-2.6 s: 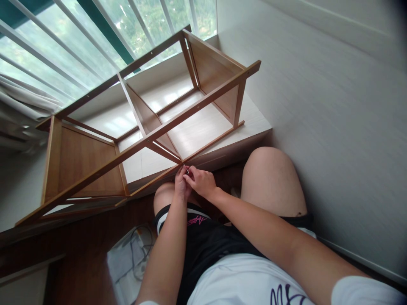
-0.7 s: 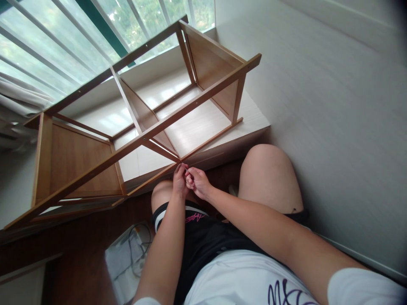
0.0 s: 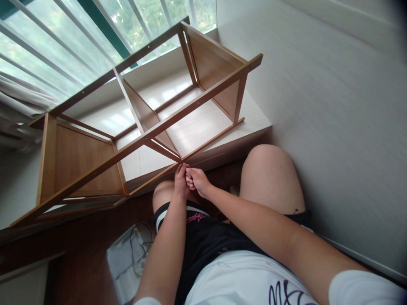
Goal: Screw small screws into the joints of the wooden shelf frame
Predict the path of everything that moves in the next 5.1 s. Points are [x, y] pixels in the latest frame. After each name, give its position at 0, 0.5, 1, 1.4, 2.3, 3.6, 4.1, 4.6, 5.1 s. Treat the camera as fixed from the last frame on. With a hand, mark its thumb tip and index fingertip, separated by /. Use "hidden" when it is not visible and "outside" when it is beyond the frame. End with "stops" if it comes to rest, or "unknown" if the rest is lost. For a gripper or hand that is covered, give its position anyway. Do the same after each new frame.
small metal hex key: [187, 169] [187, 168] [187, 168] [188, 168] [189, 173] [216, 192] hidden hidden hidden
left hand: [185, 165]/[187, 167] [184, 164]/[188, 168] [186, 165]/[187, 167] [187, 165]/[188, 166] [184, 172]/[183, 170] [157, 159]/[156, 159] [159, 165]/[158, 172] [203, 143]/[196, 144] [224, 116]/[219, 120]
right hand: [186, 168]/[190, 177] [185, 168]/[190, 178] [184, 170]/[189, 179] [188, 171]/[189, 174] [190, 177]/[192, 185] [219, 199]/[229, 203] [223, 196]/[231, 203] unknown

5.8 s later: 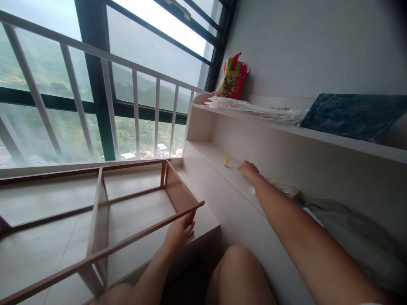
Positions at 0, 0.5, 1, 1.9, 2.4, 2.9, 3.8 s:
left hand: [193, 222]/[193, 224] [193, 221]/[191, 225] [194, 221]/[191, 224] [197, 224]/[196, 223] [197, 224]/[197, 222] [197, 224]/[197, 222] [202, 208]/[202, 195]

